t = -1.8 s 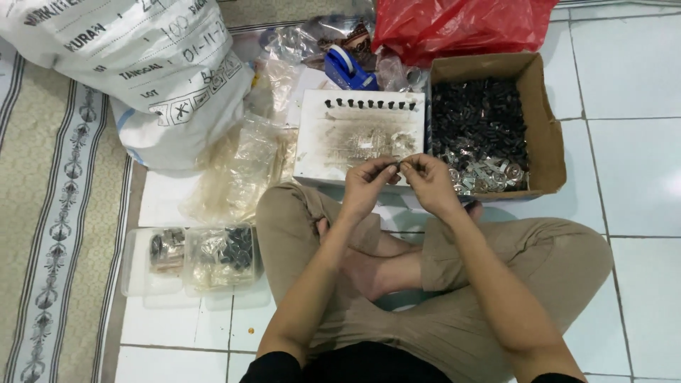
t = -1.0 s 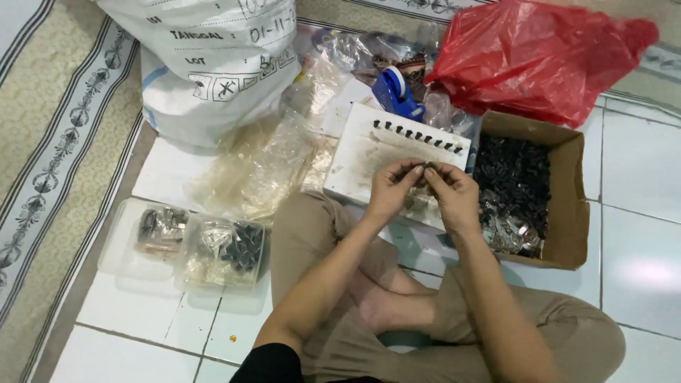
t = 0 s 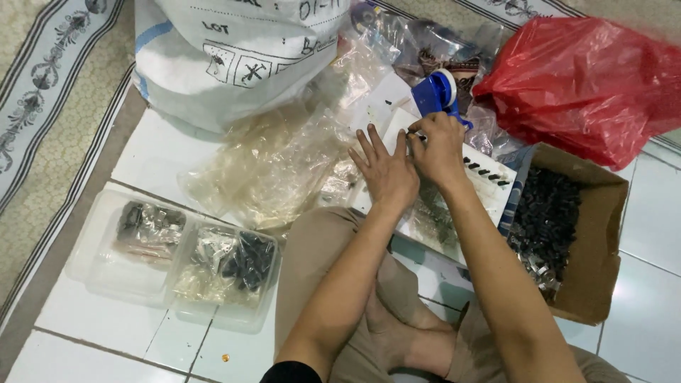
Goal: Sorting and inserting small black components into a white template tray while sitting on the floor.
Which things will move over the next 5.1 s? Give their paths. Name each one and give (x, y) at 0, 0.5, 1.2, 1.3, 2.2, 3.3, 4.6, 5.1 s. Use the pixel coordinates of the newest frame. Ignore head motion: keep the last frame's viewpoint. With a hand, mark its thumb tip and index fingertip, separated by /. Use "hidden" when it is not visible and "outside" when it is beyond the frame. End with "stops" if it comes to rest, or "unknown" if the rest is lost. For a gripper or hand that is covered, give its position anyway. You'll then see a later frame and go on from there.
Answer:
small black component: (415, 135) (413, 136) (400, 142) stops
small black component: hidden hidden hidden hidden hidden hidden (460, 260) (447, 246)
left hand: (406, 159)/(401, 134) (406, 163)/(403, 136) (468, 199)/(477, 174) (497, 220)/(514, 200) (522, 248)/(519, 250) (505, 240)/(503, 237) (460, 265)/(463, 258) (448, 253)/(450, 251)
right hand: (411, 139)/(411, 131) (414, 141)/(416, 128) (592, 275)/(593, 266) (576, 281)/(580, 284) (587, 276)/(580, 269) (596, 270)/(591, 267) (584, 269)/(577, 264) (570, 276)/(563, 268)

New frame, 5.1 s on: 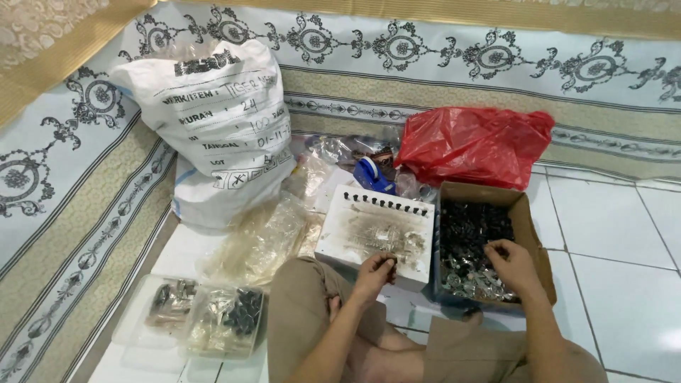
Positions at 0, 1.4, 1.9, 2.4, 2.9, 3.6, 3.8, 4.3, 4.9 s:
small black component: (389, 256) (422, 236) (421, 244) (424, 241) (417, 235) (422, 226) (422, 226) stops
left hand: (392, 261)/(395, 260) (419, 242)/(420, 235) (420, 248)/(422, 242) (419, 245)/(422, 240) (416, 238)/(418, 231) (415, 250)/(412, 228) (416, 251)/(412, 228) (420, 251)/(420, 244) (461, 267)/(463, 259)
right hand: (488, 251)/(487, 249) (434, 239)/(430, 238) (433, 249)/(430, 249) (430, 246)/(431, 242) (424, 242)/(422, 234) (421, 226)/(421, 223) (420, 230)/(421, 223) (431, 221)/(435, 212) (489, 263)/(496, 263)

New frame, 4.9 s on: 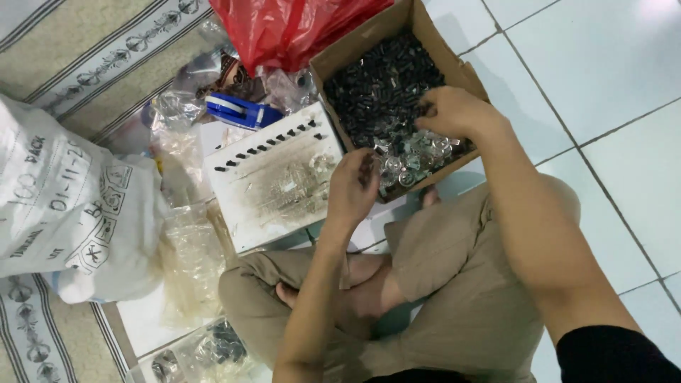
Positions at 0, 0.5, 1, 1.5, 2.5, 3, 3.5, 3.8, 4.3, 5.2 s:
left hand: (377, 167)/(375, 155) (373, 147)/(373, 139) (377, 122)/(379, 121) (366, 121)/(369, 115) (375, 129)/(376, 122) (370, 123)/(372, 124) (376, 133)/(373, 131) (378, 142)/(380, 127) (390, 137)/(378, 122) (384, 125)/(379, 114)
right hand: (413, 122)/(423, 110) (416, 108)/(422, 97) (407, 119)/(402, 109) (389, 125)/(390, 126) (390, 131)/(391, 136) (397, 123)/(392, 124) (404, 113)/(402, 116) (399, 117)/(394, 106) (399, 115)/(395, 110) (391, 123)/(390, 121)

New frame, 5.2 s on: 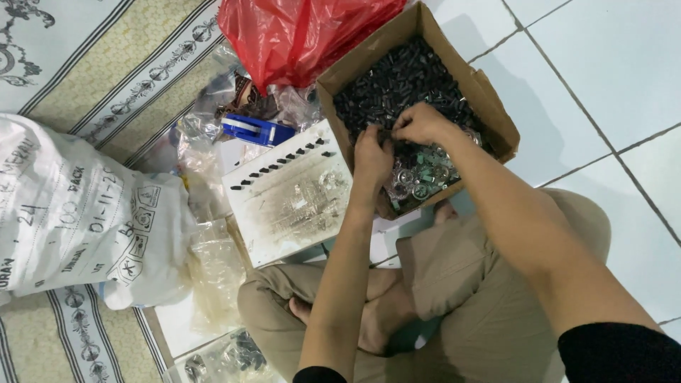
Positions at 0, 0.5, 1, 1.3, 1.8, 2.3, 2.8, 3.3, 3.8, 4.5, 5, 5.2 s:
small black component: hidden hidden hidden (317, 179) (305, 193) (308, 194) (311, 195) (307, 191) (304, 156) (305, 154) (309, 155) (311, 156)
left hand: (388, 141)/(383, 129) (388, 136)/(389, 129) (382, 125)/(386, 119) (313, 185)/(314, 176) (294, 202)/(300, 195) (296, 202)/(303, 195) (299, 202)/(303, 195) (290, 204)/(295, 193) (299, 199)/(293, 177) (308, 197)/(306, 178) (309, 197)/(307, 178) (312, 202)/(308, 181)
right hand: (397, 136)/(397, 132) (393, 128)/(401, 130) (398, 114)/(396, 119) (385, 140)/(387, 142) (315, 197)/(313, 195) (311, 199)/(308, 199) (314, 201)/(312, 200) (310, 194)/(309, 188) (303, 164)/(298, 159) (304, 159)/(302, 155) (303, 158)/(297, 150) (330, 124)/(324, 112)

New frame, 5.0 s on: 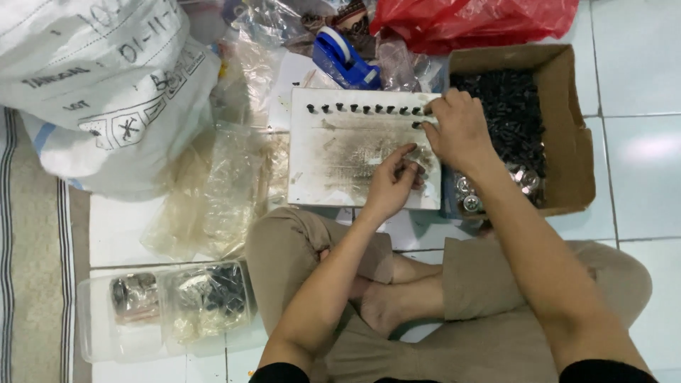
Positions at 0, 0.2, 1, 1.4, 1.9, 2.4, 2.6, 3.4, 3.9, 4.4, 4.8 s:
left hand: (413, 165)/(415, 147) (421, 171)/(423, 150) (505, 150)/(510, 134) (497, 150)/(497, 146) (497, 133)/(487, 138) (499, 148)/(511, 136) (483, 146)/(484, 146) (498, 151)/(486, 145) (512, 142)/(508, 137) (485, 139)/(482, 138) (521, 138)/(516, 133)
right hand: (425, 127)/(430, 116) (495, 110)/(502, 96) (520, 154)/(511, 146) (525, 152)/(518, 138) (505, 150)/(502, 146) (532, 147)/(517, 130) (535, 143)/(524, 136) (521, 138)/(518, 138) (500, 134)/(500, 134) (497, 136)/(495, 139) (514, 136)/(510, 137)

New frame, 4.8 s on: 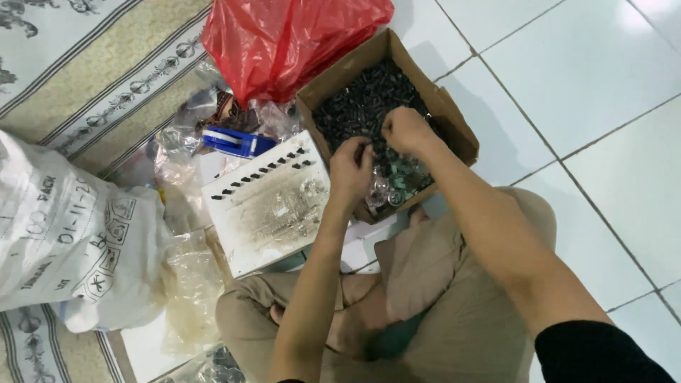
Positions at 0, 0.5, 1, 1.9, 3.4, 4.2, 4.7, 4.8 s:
small black component: hidden (311, 194) (313, 196) (297, 191) (303, 179) stops
left hand: (370, 147)/(370, 142) (307, 203)/(309, 193) (308, 202)/(312, 195) (290, 201)/(291, 187) (355, 207)/(356, 203) (399, 166)/(403, 165) stops
right hand: (386, 136)/(388, 137) (330, 187)/(327, 185) (315, 199)/(313, 198) (297, 194)/(294, 189) (437, 169)/(450, 160) (431, 146)/(433, 156) (425, 149)/(426, 155) (425, 148)/(426, 155)

